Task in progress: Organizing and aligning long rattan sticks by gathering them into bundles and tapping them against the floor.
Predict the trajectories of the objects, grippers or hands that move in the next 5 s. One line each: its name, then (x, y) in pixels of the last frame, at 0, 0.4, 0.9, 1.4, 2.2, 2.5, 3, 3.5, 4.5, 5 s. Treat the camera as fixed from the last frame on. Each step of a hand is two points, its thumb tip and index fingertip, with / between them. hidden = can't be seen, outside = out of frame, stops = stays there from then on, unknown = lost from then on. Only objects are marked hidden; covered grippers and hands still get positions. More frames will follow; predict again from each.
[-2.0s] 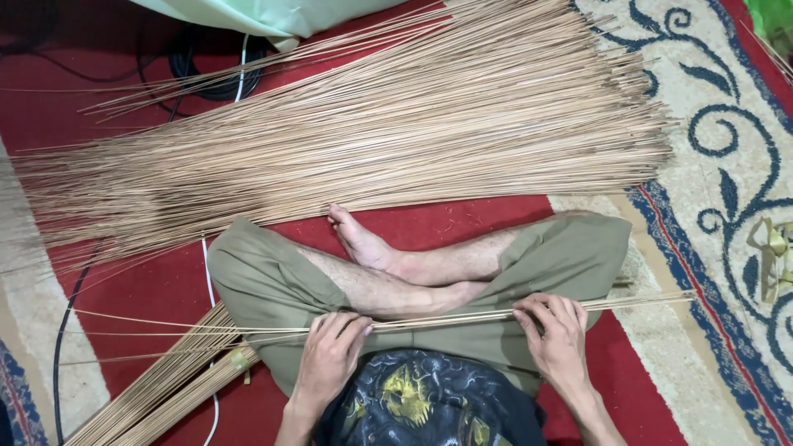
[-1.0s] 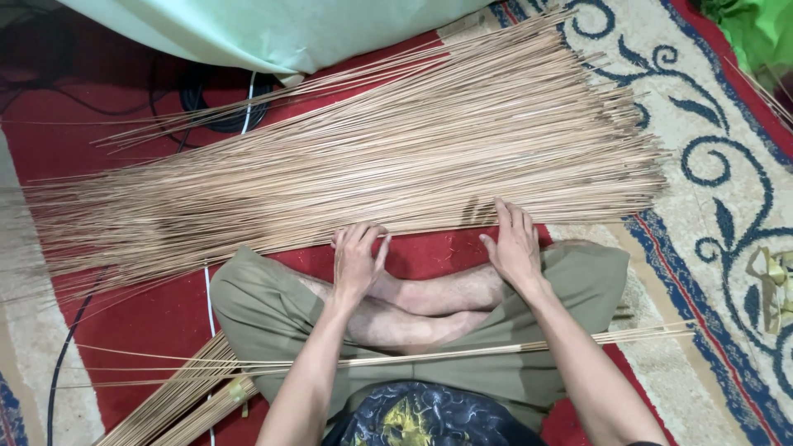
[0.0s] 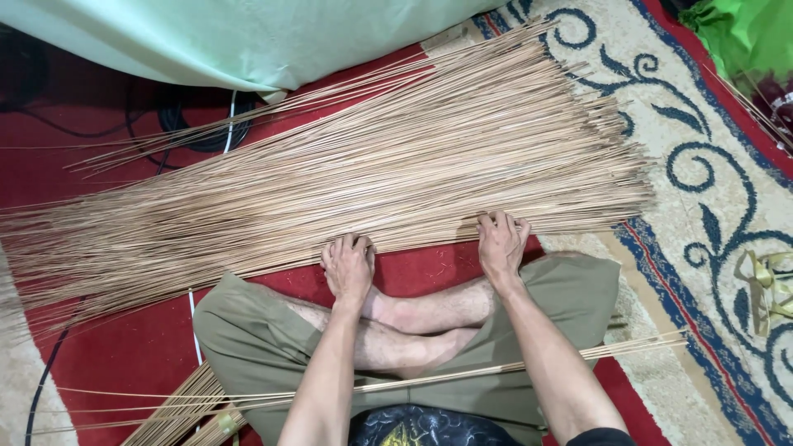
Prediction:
single rattan stick: hidden hidden (413, 243) (399, 324) hidden hidden hidden hidden hidden hidden
left hand: (371, 249)/(369, 244) (372, 248)/(369, 245) (366, 248)/(361, 242) (384, 374)/(370, 349) (388, 400)/(383, 387) (392, 398)/(379, 371) (381, 286)/(369, 258) (375, 269)/(366, 250) (372, 265)/(371, 252) (374, 272)/(372, 266)
right hand: (477, 226)/(479, 223) (482, 225)/(483, 224) (514, 230)/(516, 228) (556, 316)/(556, 306) (542, 375)/(541, 367) (526, 366)/(532, 350) (477, 268)/(481, 234) (483, 247)/(482, 230) (483, 243)/(481, 242) (525, 268)/(522, 263)

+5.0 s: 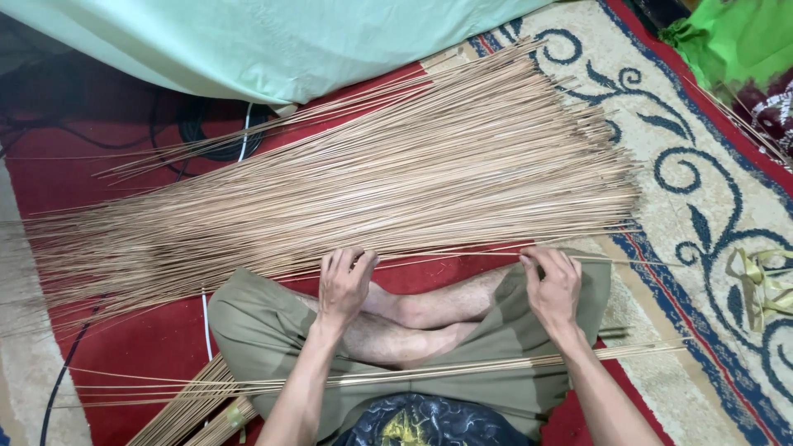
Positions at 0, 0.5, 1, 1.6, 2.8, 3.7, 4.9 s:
single rattan stick: (415, 254) (430, 348) hidden hidden hidden hidden hidden
left hand: (378, 260)/(376, 254) (397, 359)/(404, 341) (381, 376)/(376, 369) (392, 276)/(388, 269) (351, 271)/(356, 265) (362, 353)/(356, 337) (373, 256)/(365, 253)
right hand: (521, 257)/(518, 253) (558, 317)/(559, 306) (536, 368)/(531, 357) (466, 275)/(466, 260) (524, 267)/(526, 262) (540, 337)/(540, 321) (485, 239)/(486, 237)

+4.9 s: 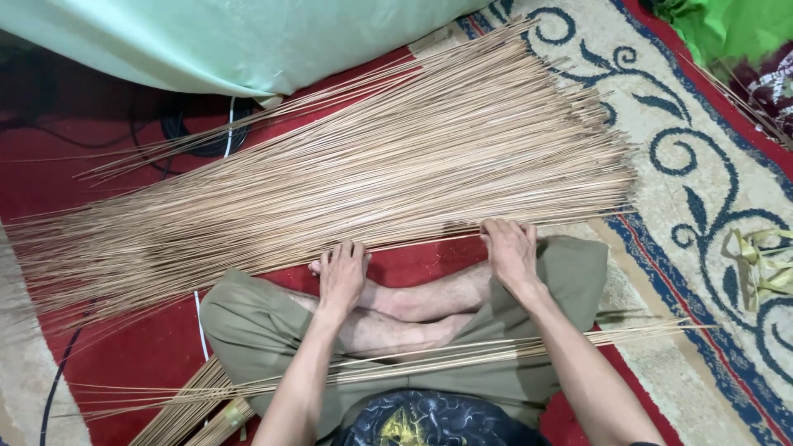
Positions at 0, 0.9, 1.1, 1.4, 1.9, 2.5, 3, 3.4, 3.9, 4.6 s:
single rattan stick: (415, 243) (416, 352) hidden hidden hidden hidden hidden hidden hidden hidden
single rattan stick: hidden hidden hidden hidden hidden (407, 249) (412, 248) (411, 245) (408, 289) hidden
left hand: (370, 258)/(362, 255) (383, 360)/(378, 352) (386, 368)/(379, 362) (377, 324)/(370, 318) (381, 266)/(375, 255) (377, 261)/(374, 254) (374, 254)/(372, 250) (365, 254)/(365, 253) (362, 298)/(365, 288) (377, 354)/(369, 342)
right hand: (483, 237)/(483, 235) (494, 355)/(491, 344) (491, 362)/(487, 351) (476, 321)/(475, 312) (460, 253)/(459, 241) (454, 254)/(451, 242) (464, 250)/(466, 246) (476, 244)/(478, 239) (547, 283)/(545, 278) (531, 328)/(537, 319)

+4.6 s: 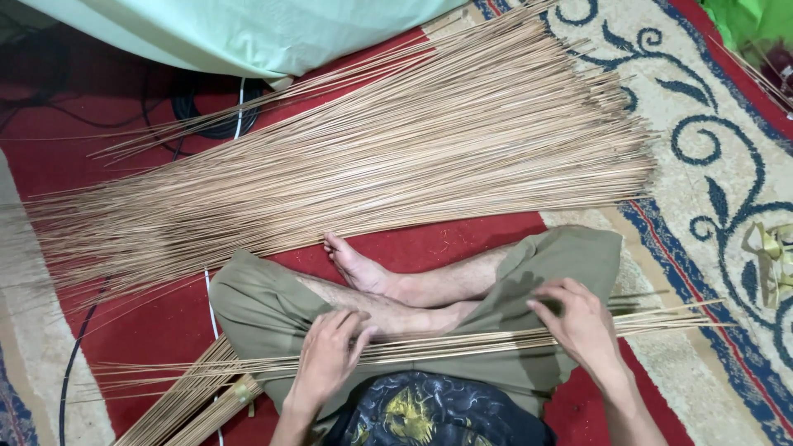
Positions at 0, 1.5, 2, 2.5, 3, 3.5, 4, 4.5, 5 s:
single rattan stick: hidden (411, 220) (396, 295) hidden hidden hidden hidden hidden hidden
single rattan stick: hidden hidden hidden hidden hidden hidden (413, 222) (413, 220) (414, 291)
left hand: (376, 329)/(368, 319) (364, 224)/(367, 221) (374, 301)/(375, 288) (386, 344)/(380, 337) (378, 288)/(368, 277) (375, 238)/(372, 230) (374, 238)/(370, 230) (373, 234)/(369, 231) (368, 299)/(367, 290)
right hand: (530, 306)/(537, 297) (477, 210)/(480, 207) (523, 292)/(520, 283) (519, 336)/(518, 329) (496, 274)/(493, 260) (473, 221)/(472, 214) (472, 216)/(473, 214) (481, 215)/(479, 212) (532, 285)/(528, 277)

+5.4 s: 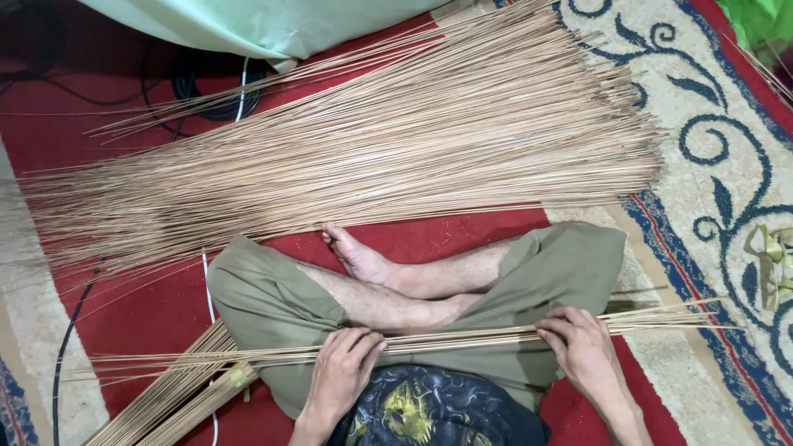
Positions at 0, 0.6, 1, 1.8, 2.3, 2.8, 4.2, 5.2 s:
single rattan stick: hidden hidden hidden hidden (412, 228) (413, 235) (416, 257) (415, 329)
left hand: (383, 345)/(380, 336) (378, 307)/(373, 293) (379, 263)/(379, 256) (392, 248)/(382, 222) (390, 247)/(378, 229) (389, 243)/(380, 237) (383, 256)/(380, 248) (390, 335)/(389, 326)
right hand: (541, 335)/(539, 329) (509, 304)/(509, 290) (476, 256)/(474, 240) (464, 232)/(472, 210) (469, 234)/(473, 226) (469, 236)/(470, 234) (517, 253)/(523, 243) (491, 324)/(497, 319)

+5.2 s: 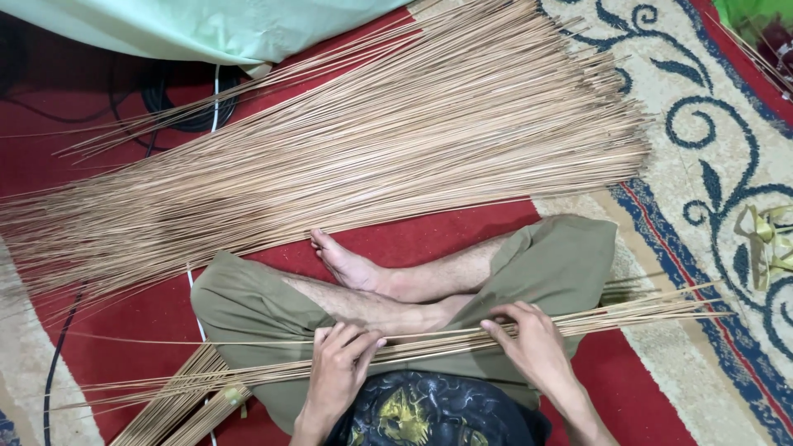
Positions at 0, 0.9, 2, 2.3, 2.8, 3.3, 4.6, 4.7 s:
large pile of rattan sticks: (351, 155) (351, 155) (351, 155) (351, 155) (351, 155) (351, 155) (354, 112) (356, 114)
left hand: (383, 345)/(382, 336) (373, 340)/(371, 332) (389, 355)/(372, 338) (391, 358)/(369, 339) (369, 234)/(363, 224) (369, 235)/(357, 201) (372, 175)/(349, 127) (372, 174)/(349, 126)
right hand: (486, 325)/(491, 319) (542, 242)/(540, 238) (461, 319)/(464, 290) (451, 337)/(449, 314) (464, 216)/(464, 203) (460, 212)/(462, 197) (458, 137)/(440, 100) (461, 138)/(441, 100)

